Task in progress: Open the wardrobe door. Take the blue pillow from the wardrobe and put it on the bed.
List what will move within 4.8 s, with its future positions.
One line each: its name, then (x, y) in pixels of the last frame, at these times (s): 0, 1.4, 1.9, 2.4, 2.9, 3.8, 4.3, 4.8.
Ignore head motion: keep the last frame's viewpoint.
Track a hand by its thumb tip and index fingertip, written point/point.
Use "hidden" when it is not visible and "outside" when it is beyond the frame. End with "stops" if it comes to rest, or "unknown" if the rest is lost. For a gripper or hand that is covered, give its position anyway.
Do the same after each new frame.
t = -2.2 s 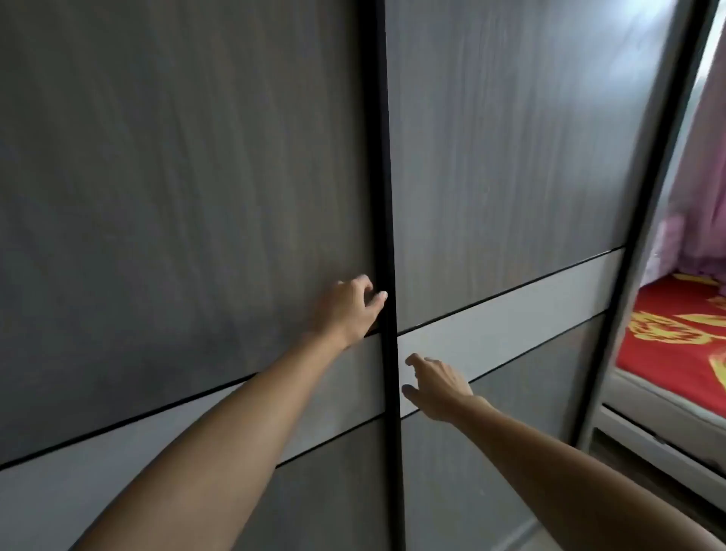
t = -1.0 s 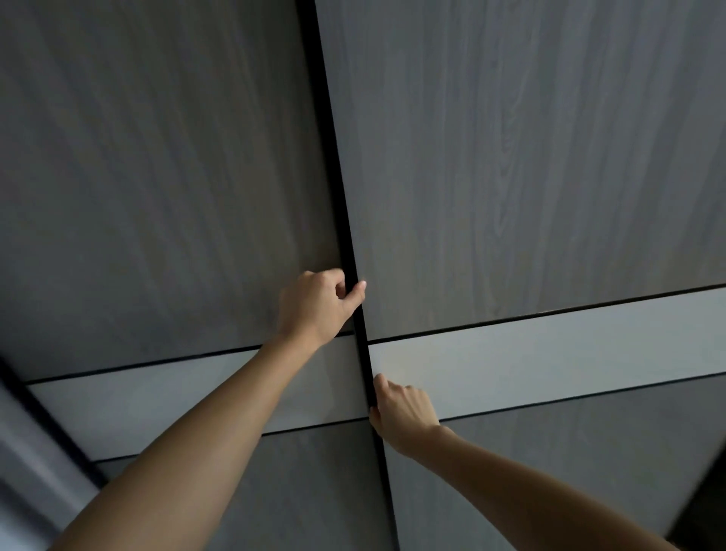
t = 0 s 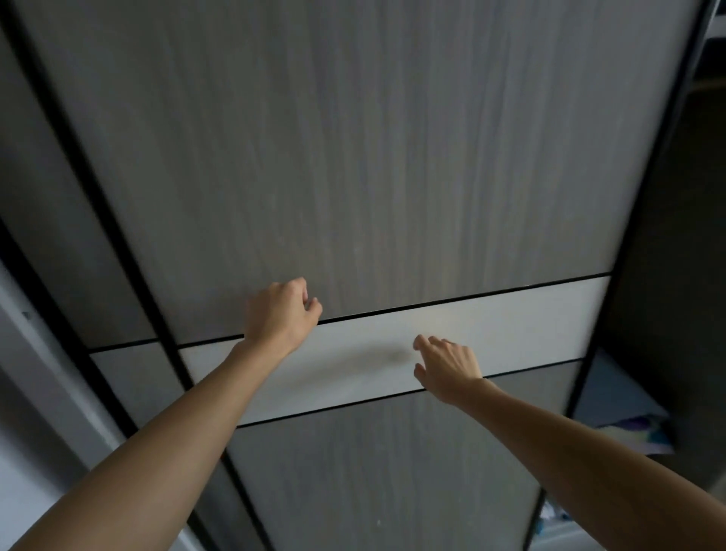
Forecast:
grey sliding wardrobe door with white stripe: (380, 244) (462, 383) hidden hidden hidden hidden hidden hidden
blue pillow: (618, 392) (618, 392) (618, 392) (548, 377) (563, 363) (658, 420) outside outside
left hand: (311, 298)/(301, 306) (576, 359)/(567, 361) (544, 361)/(537, 363) (532, 390)/(515, 379) (529, 367)/(506, 341) (619, 408)/(613, 397) outside outside
right hand: (417, 359)/(418, 344) (651, 372)/(648, 364) (592, 348)/(589, 344) (524, 353)/(521, 341) (556, 356)/(553, 343) (706, 424)/(714, 424) outside outside

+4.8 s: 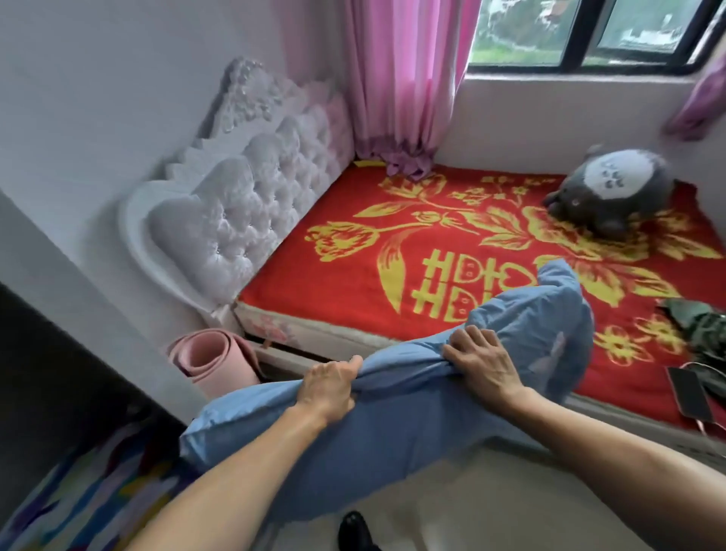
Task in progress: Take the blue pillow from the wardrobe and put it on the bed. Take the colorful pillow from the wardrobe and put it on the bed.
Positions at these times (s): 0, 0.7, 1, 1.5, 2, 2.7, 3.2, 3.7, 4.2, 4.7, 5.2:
blue pillow: (397, 409) (371, 260) (347, 232) (327, 199) (325, 218) (332, 217) (354, 207) (356, 193) (364, 189) stops
left hand: (352, 390)/(354, 372) (340, 237)/(342, 227) (328, 211)/(328, 203) (314, 177)/(309, 173) (310, 193)/(303, 190) (317, 191)/(309, 187) (334, 201)/(324, 198) (325, 218)/(325, 197) (333, 216)/(333, 199) (319, 214)/(319, 215) (309, 211)/(308, 213)
right hand: (455, 363)/(452, 356) (409, 226)/(405, 228) (384, 198)/(380, 198) (354, 164)/(352, 164) (343, 214)/(350, 208) (356, 207)/(372, 209) (366, 201)/(383, 201) (359, 221)/(366, 202) (370, 220)/(375, 201) (367, 219)/(371, 218) (364, 215)/(364, 218)

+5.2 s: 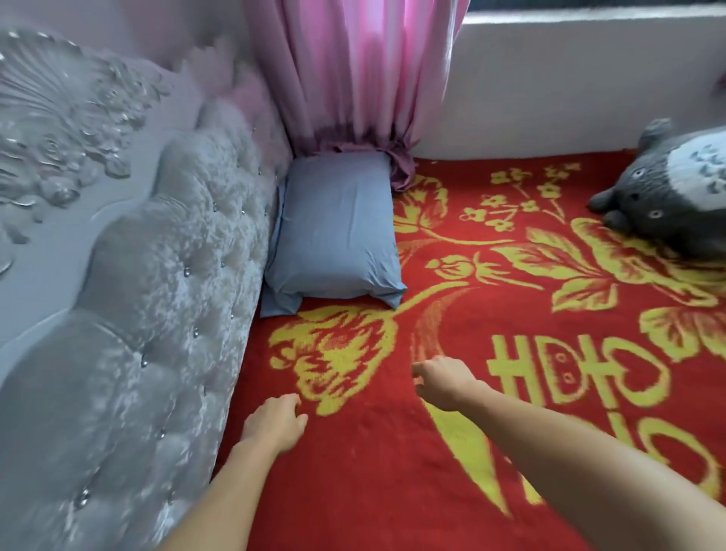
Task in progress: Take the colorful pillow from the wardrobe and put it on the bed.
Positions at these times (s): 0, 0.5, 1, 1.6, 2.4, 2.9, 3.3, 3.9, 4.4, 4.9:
left hand: (305, 411)/(298, 400) outside unknown
right hand: (423, 380)/(419, 376) (465, 534)/(456, 520) outside unknown

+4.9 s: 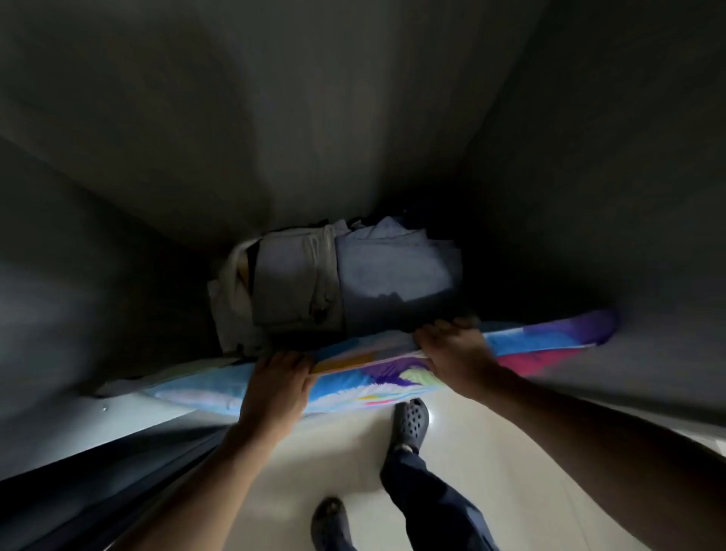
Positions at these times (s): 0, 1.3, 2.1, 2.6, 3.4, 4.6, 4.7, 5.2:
colorful feather-print pillow: (374, 369) hidden hidden hidden outside outside outside outside

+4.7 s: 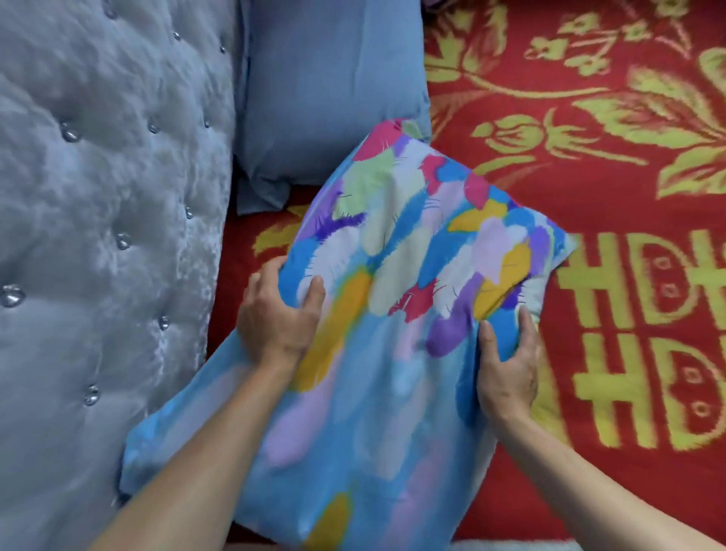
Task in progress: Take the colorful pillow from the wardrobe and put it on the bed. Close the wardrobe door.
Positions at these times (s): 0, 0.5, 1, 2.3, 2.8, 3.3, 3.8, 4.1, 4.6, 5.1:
colorful feather-print pillow: (374, 352) (298, 357) (289, 352) outside stops
left hand: (314, 279)/(287, 259) (242, 346)/(222, 333) (285, 324)/(270, 297) outside outside unknown
right hand: (484, 322)/(524, 304) (386, 307)/(408, 279) (319, 273)/(322, 239) outside outside unknown

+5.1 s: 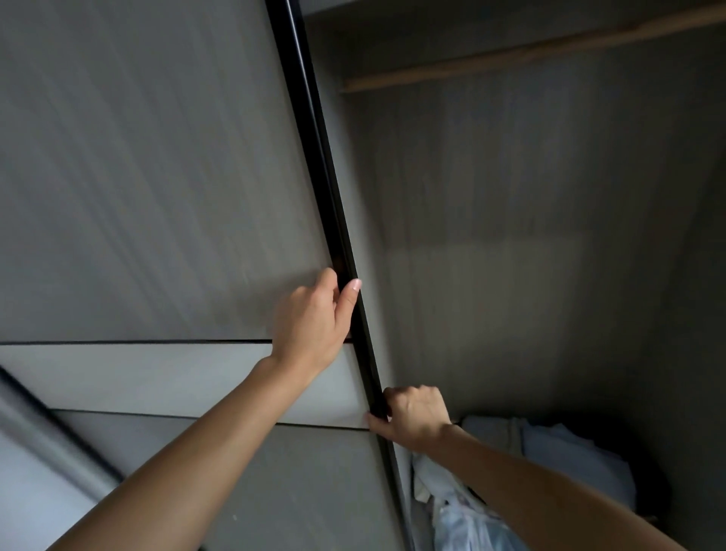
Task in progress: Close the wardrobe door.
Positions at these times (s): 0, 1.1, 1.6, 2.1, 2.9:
grey sliding wardrobe door with white stripe: (181, 261) (488, 210) (604, 214) (654, 210) (724, 194)
left hand: (356, 281)/(332, 303) (713, 317)/(722, 313) outside outside outside
right hand: (368, 413)/(393, 408) outside outside outside outside

